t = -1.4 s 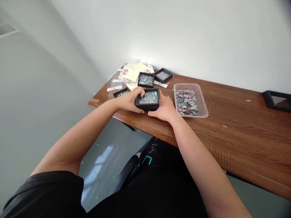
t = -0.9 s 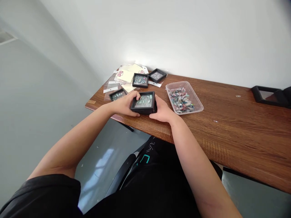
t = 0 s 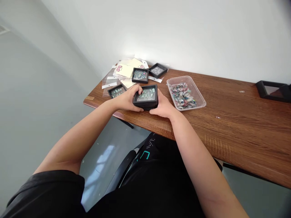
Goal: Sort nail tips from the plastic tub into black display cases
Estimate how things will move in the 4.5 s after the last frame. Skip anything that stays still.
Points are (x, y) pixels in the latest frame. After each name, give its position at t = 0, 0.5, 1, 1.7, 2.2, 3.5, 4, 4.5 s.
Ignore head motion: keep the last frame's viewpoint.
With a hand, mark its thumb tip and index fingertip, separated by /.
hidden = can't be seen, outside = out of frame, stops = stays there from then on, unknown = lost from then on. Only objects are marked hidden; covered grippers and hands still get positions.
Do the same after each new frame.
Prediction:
stack of filled black display cases: (146, 97) (143, 102) (148, 109) (151, 98) (146, 93) (140, 90) (135, 92) (135, 83)
black display case with nail tips: (117, 91) (117, 91) (117, 91) (117, 91) (121, 94) (142, 104) (137, 93) (137, 93)
left hand: (142, 111)/(139, 95) (140, 116)/(135, 102) (141, 114)/(139, 108) (137, 118)/(133, 82) (125, 105)/(115, 86) (143, 113)/(128, 80) (138, 113)/(126, 81) (136, 102)/(127, 76)

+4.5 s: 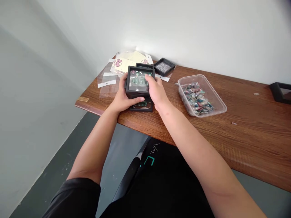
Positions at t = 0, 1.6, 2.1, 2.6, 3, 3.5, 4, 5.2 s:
stack of filled black display cases: (140, 82) (146, 80) stops
hinged black display case with clear film: (282, 92) (282, 92) (287, 89) (288, 104) outside hidden outside outside
left hand: (142, 105)/(130, 73) (140, 107)/(115, 71) unknown
right hand: (146, 74)/(146, 72) (280, 116)/(285, 109) (265, 96)/(277, 91) (287, 111)/(280, 111) unknown

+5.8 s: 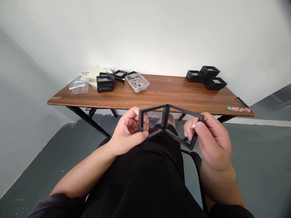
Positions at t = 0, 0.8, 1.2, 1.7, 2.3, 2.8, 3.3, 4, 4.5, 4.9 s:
hinged black display case with clear film: (166, 122) (165, 129) (184, 125) (179, 119) (181, 128) (178, 140) (175, 140) (174, 136) (176, 153) (176, 163)
left hand: (153, 136)/(142, 127) (158, 164)/(149, 141) (150, 144)/(149, 129) (149, 139)/(146, 123) (159, 144)/(157, 145) (160, 162)/(169, 171) (162, 162)/(169, 184) (156, 191)/(167, 194) outside/(179, 189) outside/(157, 182)
right hand: (196, 124)/(191, 132) (187, 126)/(181, 119) (200, 133)/(197, 127) (189, 132)/(191, 119) (203, 112)/(195, 113) (204, 116)/(192, 114) (192, 115)/(179, 113) (222, 139)/(190, 118) (213, 142)/(181, 131) (189, 130)/(167, 135)

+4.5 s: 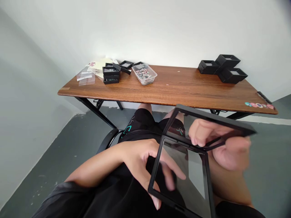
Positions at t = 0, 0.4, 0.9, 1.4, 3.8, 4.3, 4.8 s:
hinged black display case with clear film: (189, 148) (191, 160) (213, 170) (172, 102) (166, 89) stops
pale green nail tip: hidden hidden hidden hidden (151, 78) (162, 87) (174, 97)
left hand: outside/(189, 186) (158, 209)/(164, 175) (165, 209)/(167, 183) (167, 101)/(168, 99) (161, 102)/(169, 95) stops
right hand: (240, 140)/(197, 125) (207, 124)/(180, 129) (223, 145)/(203, 166) (178, 88)/(175, 91) (142, 67)/(140, 67) unknown

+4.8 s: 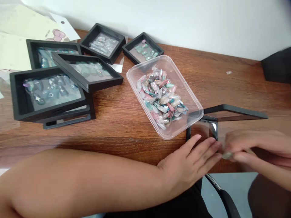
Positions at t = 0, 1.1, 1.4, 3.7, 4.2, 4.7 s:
hinged black display case with clear film: (206, 126) (211, 123) (210, 124) (212, 131) (204, 132) (214, 136)
pale green nail tip: (227, 156) (197, 133) (197, 136) (198, 125) stops
left hand: (202, 172)/(217, 155) (201, 173)/(214, 158) (200, 172)/(214, 158) (173, 161)/(179, 159) (178, 152)/(169, 122) (198, 174)/(220, 166)
right hand: (227, 153)/(225, 154) (211, 138)/(197, 131) (213, 138)/(198, 133) unknown

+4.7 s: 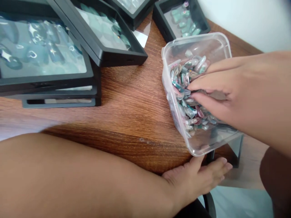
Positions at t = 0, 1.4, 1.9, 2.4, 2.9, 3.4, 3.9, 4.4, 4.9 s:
hinged black display case with clear film: (227, 148) (226, 143) (225, 143) (224, 138) (227, 134) (222, 131) stops
translucent decorated nail tip: hidden hidden hidden hidden (264, 167) (257, 171) (222, 146) (222, 144) (221, 143)
left hand: (203, 184)/(223, 178) (201, 186)/(221, 178) (204, 187)/(221, 177) (201, 184)/(217, 176) (199, 179)/(219, 173) (197, 179)/(219, 173) (201, 183)/(218, 174) (202, 185)/(219, 174) (202, 185)/(220, 174)

